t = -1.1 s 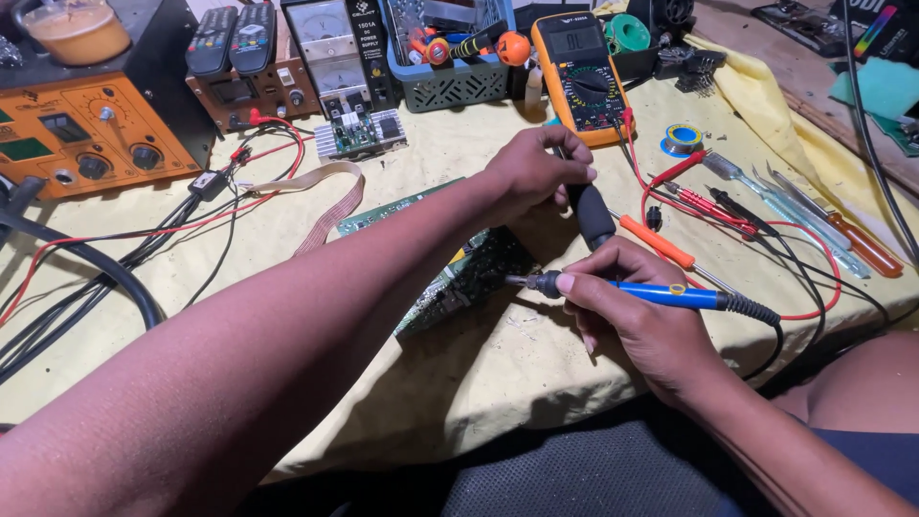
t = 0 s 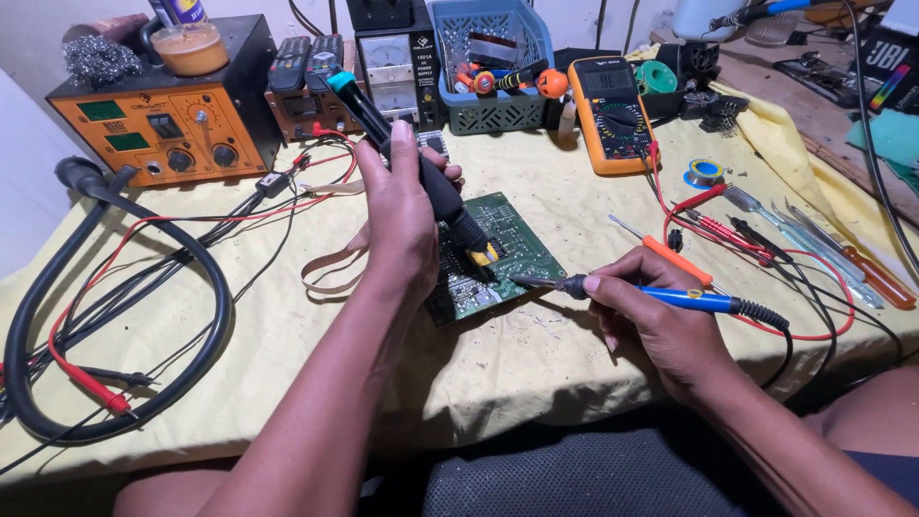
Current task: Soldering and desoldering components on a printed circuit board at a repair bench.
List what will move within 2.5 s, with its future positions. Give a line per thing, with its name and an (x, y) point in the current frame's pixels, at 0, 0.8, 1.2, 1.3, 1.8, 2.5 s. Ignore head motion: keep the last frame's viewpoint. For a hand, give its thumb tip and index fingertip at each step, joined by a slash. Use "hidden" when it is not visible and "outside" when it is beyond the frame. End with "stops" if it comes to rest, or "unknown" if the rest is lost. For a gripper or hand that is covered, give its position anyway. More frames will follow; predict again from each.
black and teal desoldering pump: (416, 169) (441, 184) (461, 180) (471, 185) (434, 176) (443, 200)
left hand: (397, 125)/(404, 139) (381, 102)/(449, 160) (382, 75)/(470, 166) (396, 73)/(481, 180) (401, 112)/(446, 137) (438, 143)/(434, 161)

